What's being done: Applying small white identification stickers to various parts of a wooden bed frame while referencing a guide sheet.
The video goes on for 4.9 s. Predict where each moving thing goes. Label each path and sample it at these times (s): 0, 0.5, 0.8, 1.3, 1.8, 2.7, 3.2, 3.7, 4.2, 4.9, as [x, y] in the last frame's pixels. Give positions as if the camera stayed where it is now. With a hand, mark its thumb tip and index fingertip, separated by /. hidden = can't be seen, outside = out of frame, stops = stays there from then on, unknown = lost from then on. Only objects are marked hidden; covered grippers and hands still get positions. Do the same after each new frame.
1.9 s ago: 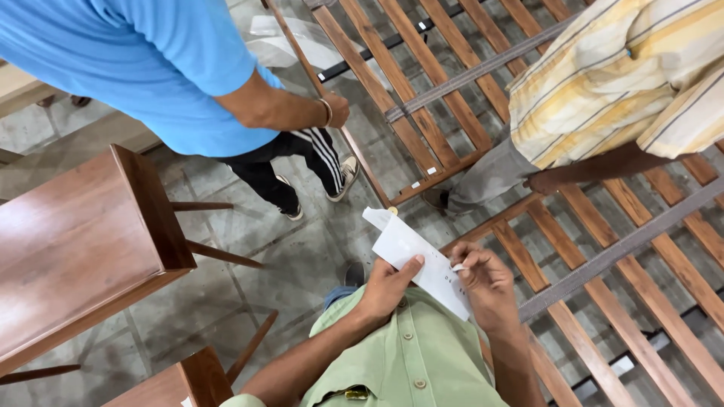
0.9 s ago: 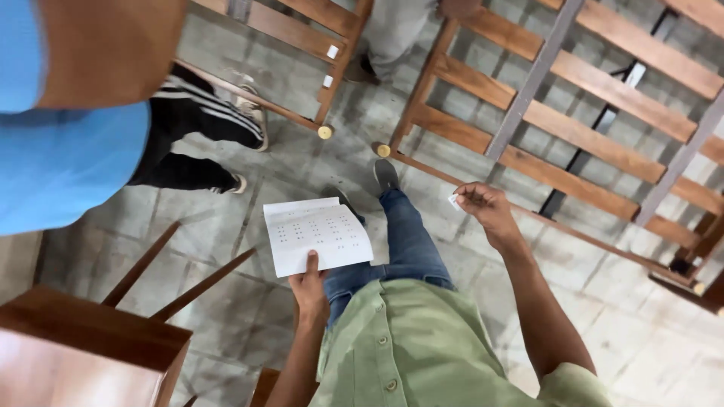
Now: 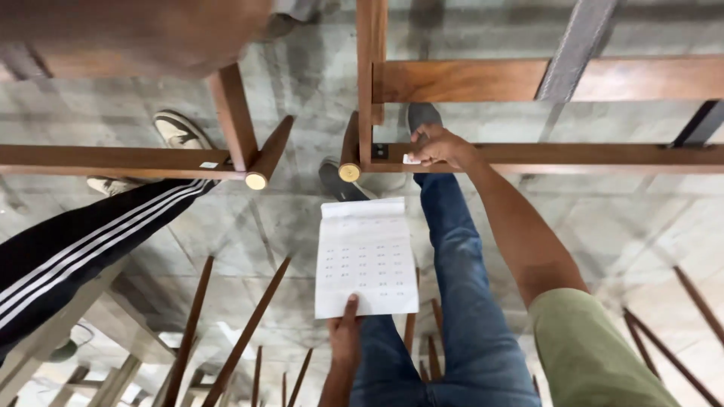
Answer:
white sheet of printed labels: [365, 259] [398, 219] [403, 217] [405, 215] [404, 215] [403, 213] [394, 213] [401, 211] [388, 204] [389, 206]
left hand: [352, 297]/[353, 291] [387, 237]/[382, 233] [390, 229]/[386, 227] [391, 228]/[391, 226] [390, 227]/[391, 225] [389, 226]/[387, 223] [393, 223]/[393, 220] [393, 227]/[385, 215] stops
right hand: [410, 157]/[412, 140] [402, 159]/[404, 145] [401, 160]/[404, 146] [399, 161]/[402, 144] [398, 162]/[402, 145] [418, 172]/[412, 140] [410, 186]/[397, 150] [423, 212]/[419, 202] [398, 219]/[398, 205] [396, 216]/[396, 209]

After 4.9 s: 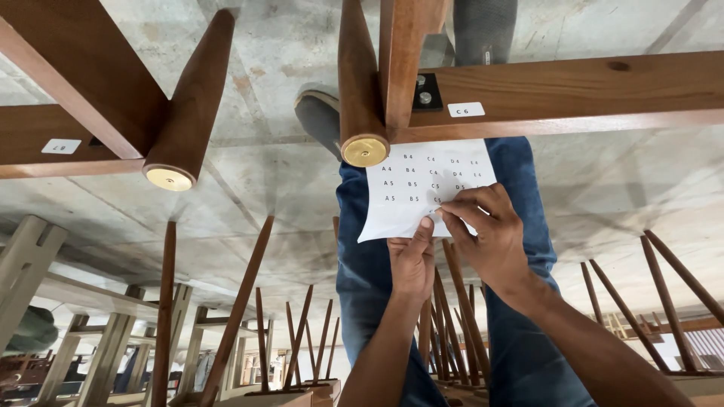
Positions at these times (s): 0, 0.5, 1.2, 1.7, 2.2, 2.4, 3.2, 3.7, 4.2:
white sheet of printed labels: [425, 188] [423, 187] [422, 188] [418, 187] [421, 192] [419, 197] [420, 184] [437, 185] [442, 181]
small white C6 sticker: [438, 213] [436, 208] [435, 210] [435, 222] [456, 47] [427, 31] [407, 23] [396, 29] [398, 35]
left hand: [426, 222]/[419, 204] [430, 221]/[425, 207] [418, 216]/[420, 205] [410, 211]/[419, 205] [411, 205]/[412, 193] [413, 206]/[409, 191] [413, 200]/[403, 183] [424, 200]/[420, 188] [421, 204]/[425, 197]
right hand: [444, 214]/[445, 204] [445, 209]/[447, 201] [440, 210]/[443, 197] [444, 227]/[445, 218] [469, 59]/[466, 53] [441, 35]/[439, 34] [424, 28]/[416, 22] [421, 31]/[406, 30] [416, 37]/[402, 35]

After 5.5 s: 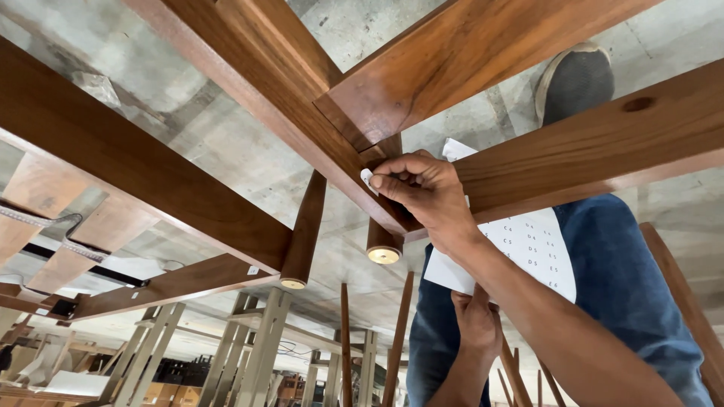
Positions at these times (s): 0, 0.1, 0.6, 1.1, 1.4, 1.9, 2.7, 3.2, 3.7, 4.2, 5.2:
white sheet of printed labels: [507, 243] [507, 244] [503, 248] [500, 248] [498, 250] [504, 251] [505, 245] [409, 380] outside hidden hidden
left hand: [485, 276]/[490, 271] [486, 277]/[489, 268] [485, 275]/[487, 262] [484, 278]/[486, 266] [483, 278]/[486, 267] [487, 285]/[485, 273] [478, 293]/[479, 282] [401, 399]/[378, 342] unknown
right hand: [376, 183]/[376, 177] [377, 184]/[377, 176] [380, 183]/[379, 174] [376, 182]/[376, 176] [377, 181]/[377, 176] [379, 186]/[388, 180] [410, 267]/[398, 205] [519, 317]/[582, 271] outside outside unknown

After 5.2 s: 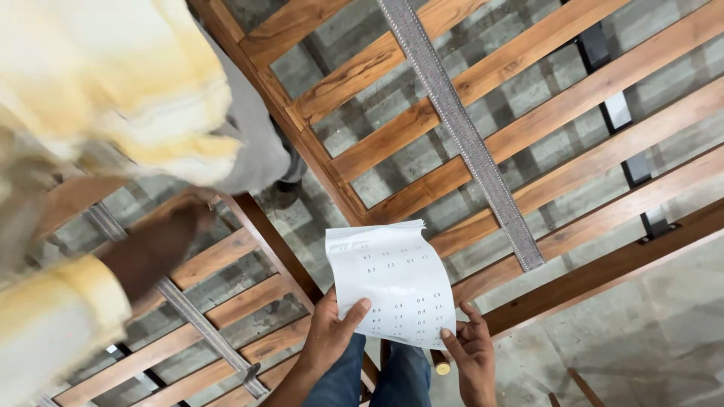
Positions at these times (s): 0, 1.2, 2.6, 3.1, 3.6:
white sheet of printed labels: [390, 284] [599, 272] hidden hidden hidden
left hand: [366, 302]/[368, 282] [570, 318]/[538, 278] unknown
right hand: [444, 331]/[462, 304] outside [474, 332]/[478, 324] [468, 333]/[469, 322] [485, 335]/[484, 327]

